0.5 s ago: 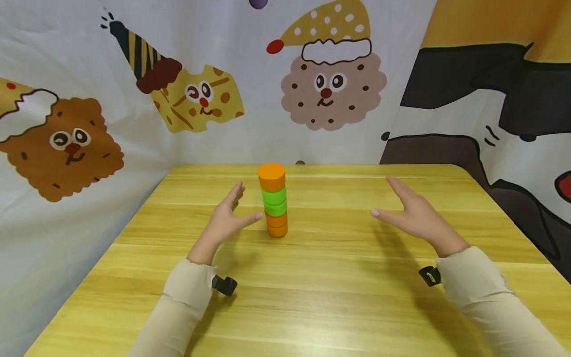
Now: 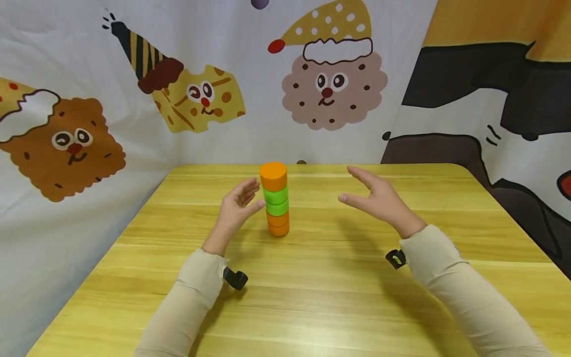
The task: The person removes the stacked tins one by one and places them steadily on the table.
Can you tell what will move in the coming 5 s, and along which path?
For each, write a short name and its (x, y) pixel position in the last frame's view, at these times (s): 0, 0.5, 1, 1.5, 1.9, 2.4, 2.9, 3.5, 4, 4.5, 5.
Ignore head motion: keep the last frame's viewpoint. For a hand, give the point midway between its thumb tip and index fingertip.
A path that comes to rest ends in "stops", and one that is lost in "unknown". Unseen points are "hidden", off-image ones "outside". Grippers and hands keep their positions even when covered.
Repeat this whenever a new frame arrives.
orange round tin: (274, 177) (274, 177) (274, 177) (274, 176) (274, 176) (276, 176) (300, 169) (308, 189) (306, 208) (306, 219) (308, 220)
left hand: (260, 190) (268, 189) (273, 189) stops
right hand: (345, 181) (308, 176) (284, 170) (274, 172) (274, 173) (277, 172) (301, 167) (310, 187) (307, 208) (308, 217) (309, 220)

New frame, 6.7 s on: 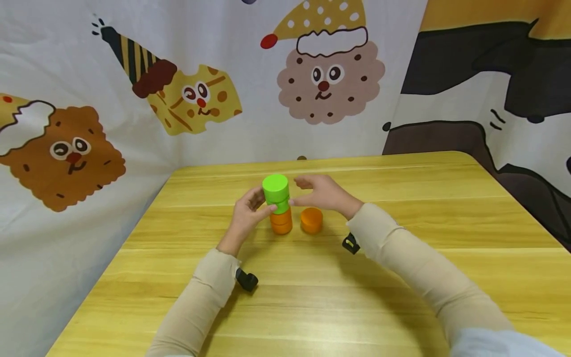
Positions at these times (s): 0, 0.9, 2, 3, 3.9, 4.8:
green round tin: (276, 187) (276, 187) (275, 187) (307, 182) (334, 200) (336, 211)
right hand: (293, 191) (279, 183) (278, 185) (311, 181) (337, 197) (340, 209)

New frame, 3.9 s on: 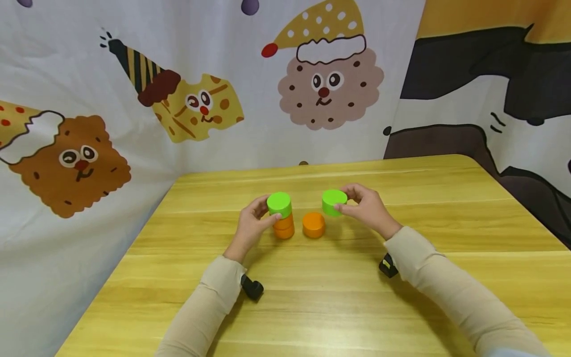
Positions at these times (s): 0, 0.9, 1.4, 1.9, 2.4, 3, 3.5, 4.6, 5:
green round tin: (335, 203) (338, 214) (339, 218) (339, 219) (340, 218) (344, 215) stops
right hand: (337, 201) (341, 213) (342, 218) (342, 219) (344, 220) (339, 208) (310, 198) (282, 200) (281, 202)

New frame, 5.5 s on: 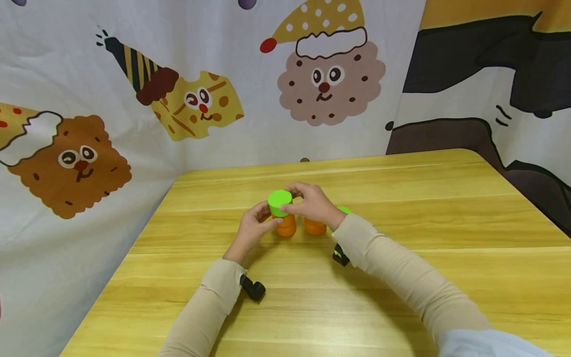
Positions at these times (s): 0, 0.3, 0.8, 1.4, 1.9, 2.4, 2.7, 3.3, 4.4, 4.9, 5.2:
green round tin: (280, 203) (280, 201) (285, 202) (309, 199) (328, 198) (346, 198) (356, 199) (367, 202) (368, 214) stops
right hand: (281, 202) (281, 200) (286, 201) (311, 198) (331, 196) (350, 197) (360, 197) (370, 199) (373, 212) stops

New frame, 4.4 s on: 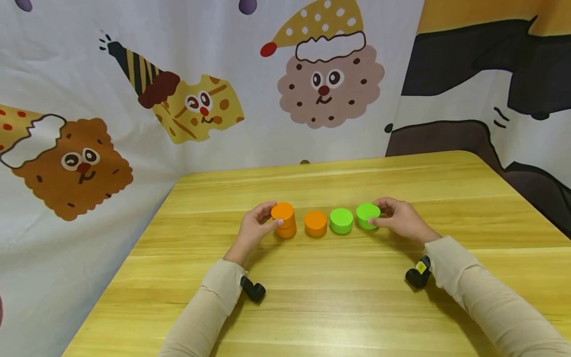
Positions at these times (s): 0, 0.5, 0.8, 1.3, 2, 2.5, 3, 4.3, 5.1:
left hand: (281, 212) (281, 212) (281, 212) (279, 212) (278, 217) (282, 222) stops
right hand: (372, 213) (372, 215) (373, 216) (373, 214) (336, 195) (298, 206) (285, 213) (285, 213) (293, 213)

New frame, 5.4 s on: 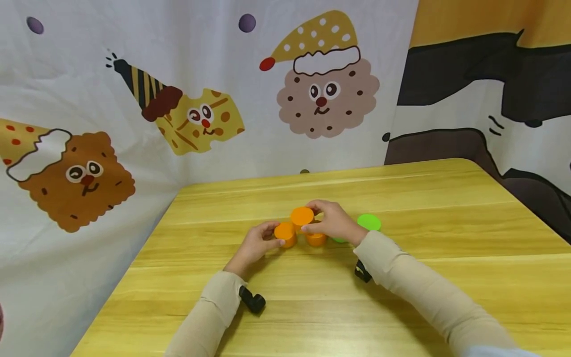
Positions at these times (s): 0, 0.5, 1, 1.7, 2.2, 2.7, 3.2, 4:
orange round tin: (302, 219) (319, 214) (334, 212) (362, 211) (378, 211) (392, 211) (395, 214) (395, 223)
right hand: (303, 221) (320, 215) (336, 213) (365, 211) (382, 210) (396, 211) (401, 214) (399, 223)

